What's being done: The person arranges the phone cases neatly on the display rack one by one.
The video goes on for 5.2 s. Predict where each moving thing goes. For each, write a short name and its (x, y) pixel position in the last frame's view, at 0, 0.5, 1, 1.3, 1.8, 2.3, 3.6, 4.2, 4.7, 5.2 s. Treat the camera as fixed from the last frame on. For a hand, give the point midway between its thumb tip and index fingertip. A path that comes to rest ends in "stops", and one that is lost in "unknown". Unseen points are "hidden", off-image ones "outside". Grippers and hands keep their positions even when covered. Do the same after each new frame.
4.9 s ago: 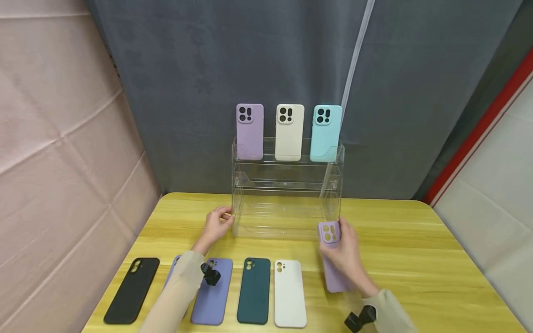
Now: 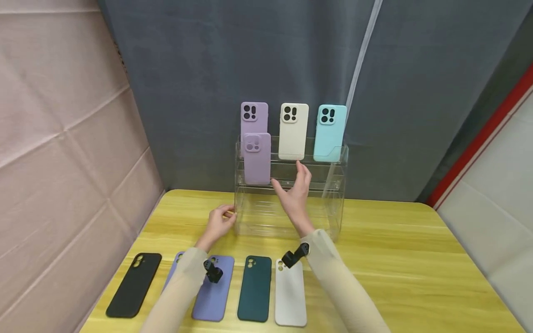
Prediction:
white phone case: (291, 292) (291, 292) (291, 292) (291, 292) (291, 292) (290, 292) (307, 252) (309, 202) (301, 165) (292, 146)
right hand: (286, 170) (293, 204) (297, 245) (295, 260) (289, 268) (285, 271) (307, 232) (308, 181) (300, 144) (295, 127)

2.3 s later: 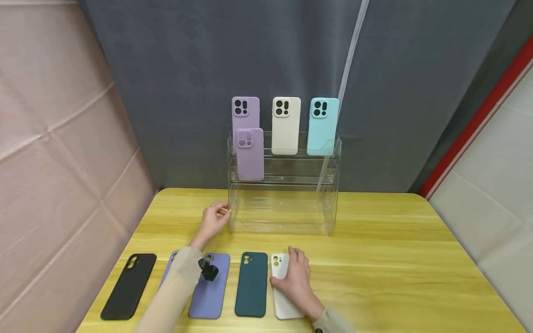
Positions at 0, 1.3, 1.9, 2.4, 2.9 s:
white phone case: (286, 286) (303, 246) (303, 197) (294, 159) (285, 141)
right hand: (281, 266) (302, 226) (302, 176) (293, 138) (287, 121)

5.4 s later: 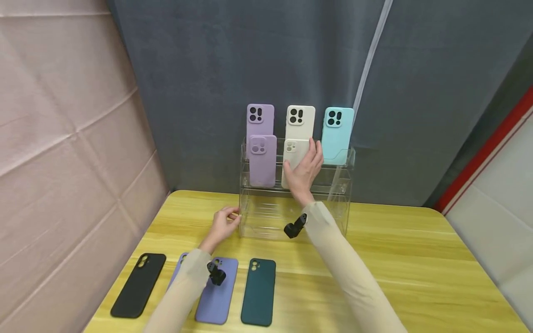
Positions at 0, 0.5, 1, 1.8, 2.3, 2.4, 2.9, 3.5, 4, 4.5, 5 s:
left hand: (240, 215) (240, 215) (240, 215) (237, 230) (238, 247) (239, 248) (244, 256) (255, 263) (226, 263) (186, 266) (153, 266)
right hand: (300, 150) (299, 171) (292, 202) (340, 208) (361, 207) (360, 206) (349, 206) (344, 212) (342, 213) stops

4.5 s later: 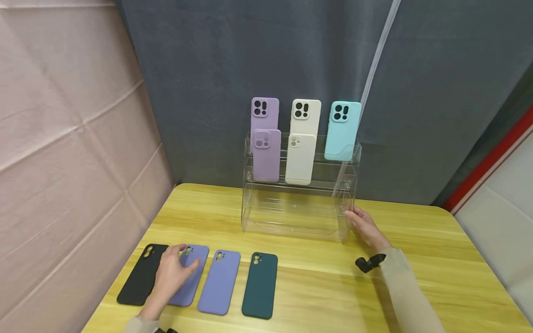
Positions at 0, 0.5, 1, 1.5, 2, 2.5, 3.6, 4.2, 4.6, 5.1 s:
black phone case: (143, 274) (143, 274) (145, 275) (145, 274) (152, 265) (173, 245) (283, 188) (323, 155) (333, 153) (339, 158)
left hand: (189, 256) (158, 255) (149, 260) (150, 261) (153, 249) (173, 227) (283, 170) (324, 139) (337, 136) (344, 141)

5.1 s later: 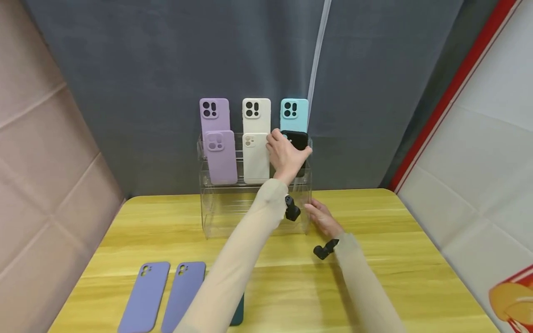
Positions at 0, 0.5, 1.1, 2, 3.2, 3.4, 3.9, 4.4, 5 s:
left hand: (295, 137) (299, 144) (292, 144) (269, 157) (218, 194) (206, 203) (175, 233) (153, 258) (151, 276)

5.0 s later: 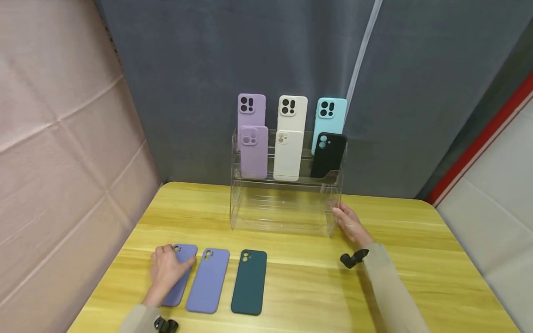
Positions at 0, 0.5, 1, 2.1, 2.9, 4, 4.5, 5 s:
periwinkle blue phone case: (176, 276) (176, 275) (176, 262) (224, 197) (247, 170) (250, 177) stops
left hand: (179, 258) (178, 262) (177, 243) (225, 184) (245, 156) (248, 163) stops

